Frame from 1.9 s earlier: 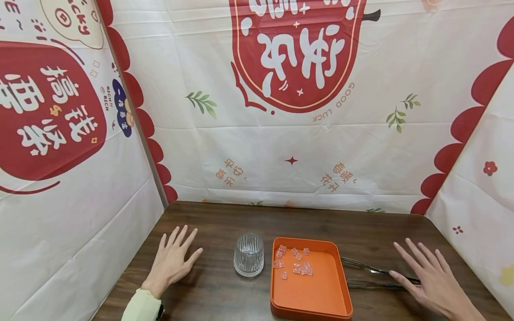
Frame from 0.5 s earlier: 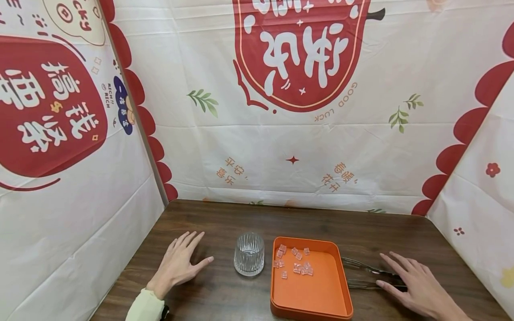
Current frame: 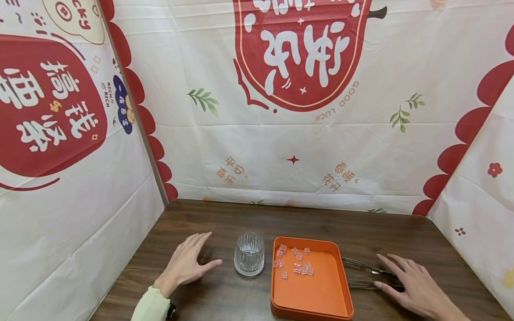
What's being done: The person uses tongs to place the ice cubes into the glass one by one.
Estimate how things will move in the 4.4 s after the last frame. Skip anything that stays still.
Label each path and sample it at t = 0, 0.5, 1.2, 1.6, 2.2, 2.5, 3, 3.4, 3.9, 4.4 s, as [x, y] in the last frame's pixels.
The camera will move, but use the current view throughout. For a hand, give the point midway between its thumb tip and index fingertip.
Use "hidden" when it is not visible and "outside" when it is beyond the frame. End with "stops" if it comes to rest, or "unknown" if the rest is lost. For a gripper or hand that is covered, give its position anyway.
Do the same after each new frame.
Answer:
left hand: [224, 246] [232, 246] [245, 249] [251, 250] [257, 249] [259, 250] [262, 250] [261, 244] [261, 246] [260, 251]
right hand: [384, 271] [379, 272] [376, 277] [375, 278] [375, 279] [375, 279] [376, 279] [372, 273] [372, 274] [374, 278]

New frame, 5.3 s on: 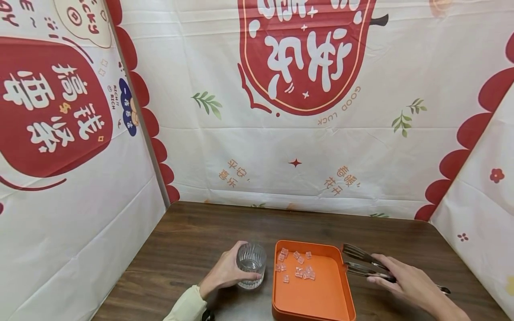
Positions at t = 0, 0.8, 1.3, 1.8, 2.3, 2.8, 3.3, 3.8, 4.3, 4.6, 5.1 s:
metal tongs: [388, 272] [373, 270] [364, 271] [360, 274] [360, 276] [357, 276] [356, 277] [356, 277] [351, 277] stops
right hand: [378, 268] [365, 268] [355, 270] [351, 276] [351, 280] [347, 279] [347, 280] [345, 280] [341, 280] [343, 281] [345, 282]

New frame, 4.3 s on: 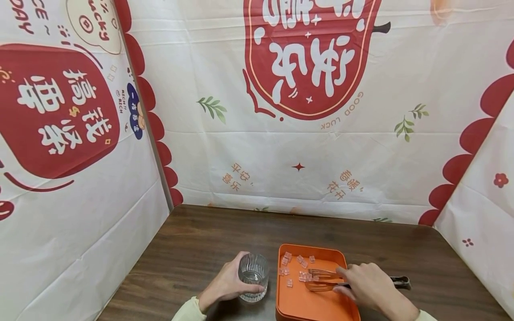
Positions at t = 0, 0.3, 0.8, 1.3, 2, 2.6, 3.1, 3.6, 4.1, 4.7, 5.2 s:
metal tongs: [355, 281] [355, 282] [355, 282] [358, 276] [359, 268] [354, 276] [353, 279] [351, 284] [347, 285] [346, 284] [347, 279]
small clear ice cube: [310, 276] [309, 277] [309, 276] [308, 269] [305, 256] [304, 270] [302, 279] [302, 279] [302, 279] [299, 283] [300, 275]
right hand: [344, 284] [347, 285] [349, 286] [349, 279] [348, 269] [345, 279] [345, 283] [343, 287] [341, 290] [340, 289] [340, 284]

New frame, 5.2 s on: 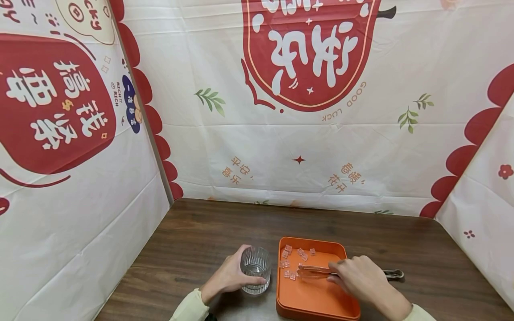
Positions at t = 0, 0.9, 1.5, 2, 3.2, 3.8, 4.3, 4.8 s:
metal tongs: [348, 273] [351, 263] [349, 258] [343, 255] [321, 254] [321, 257] [324, 259] [331, 260]
small clear ice cube: [300, 268] [300, 253] [295, 249] [288, 247] [266, 251] hidden hidden hidden
right hand: [340, 277] [343, 266] [340, 261] [334, 258] [313, 260] [311, 262] [314, 262] [322, 262]

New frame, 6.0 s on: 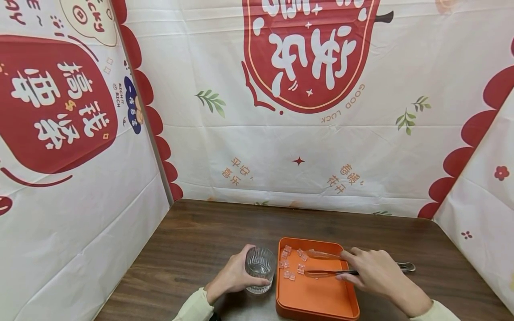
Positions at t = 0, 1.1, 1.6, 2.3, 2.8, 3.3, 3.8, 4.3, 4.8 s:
small clear ice cube: [316, 276] [316, 276] [316, 276] [316, 276] [314, 272] [312, 270] [312, 256] [311, 253] [308, 249]
right hand: [346, 268] [350, 277] [350, 278] [349, 277] [349, 277] [349, 275] [350, 268] [350, 265] [349, 261]

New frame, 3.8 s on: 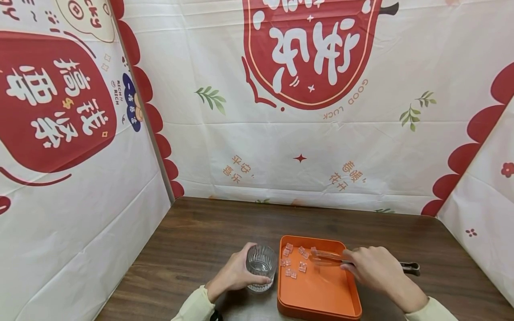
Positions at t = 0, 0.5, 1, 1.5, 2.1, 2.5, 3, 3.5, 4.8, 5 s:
metal tongs: [361, 263] [362, 260] [361, 257] [359, 254] [356, 251] [352, 250] [346, 249] [338, 247] [318, 249] [317, 249]
small clear ice cube: [314, 255] [313, 252] [310, 248] [307, 245] [303, 243] [300, 242] [293, 241] [287, 242] [268, 248] [267, 249]
right hand: [352, 267] [353, 264] [351, 260] [348, 258] [346, 256] [343, 255] [337, 254] [332, 253] [311, 255] [310, 256]

